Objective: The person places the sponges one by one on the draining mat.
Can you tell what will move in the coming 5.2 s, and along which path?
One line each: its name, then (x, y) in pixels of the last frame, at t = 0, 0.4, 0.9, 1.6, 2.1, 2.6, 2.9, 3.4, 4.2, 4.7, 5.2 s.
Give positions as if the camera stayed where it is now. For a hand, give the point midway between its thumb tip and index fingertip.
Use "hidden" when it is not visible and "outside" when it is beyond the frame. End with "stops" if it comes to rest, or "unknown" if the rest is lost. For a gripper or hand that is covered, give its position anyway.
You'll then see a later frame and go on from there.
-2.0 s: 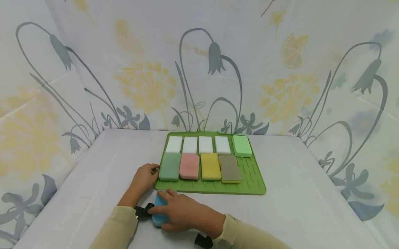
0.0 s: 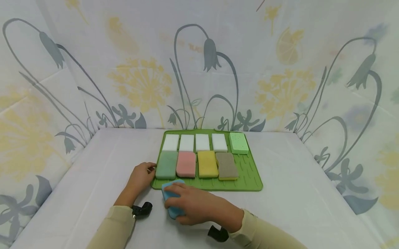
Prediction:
blue sponge: (175, 199) (183, 191) (194, 181) (208, 171) (217, 167) (227, 163) (232, 161) (240, 159) (246, 161) (245, 164) (245, 165)
right hand: (173, 213) (180, 204) (190, 193) (204, 182) (212, 177) (222, 172) (228, 169) (236, 167) (243, 169) stops

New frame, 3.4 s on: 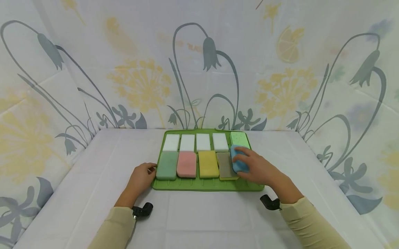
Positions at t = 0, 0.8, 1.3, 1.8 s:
blue sponge: (241, 159) (247, 161) (246, 164) (246, 165)

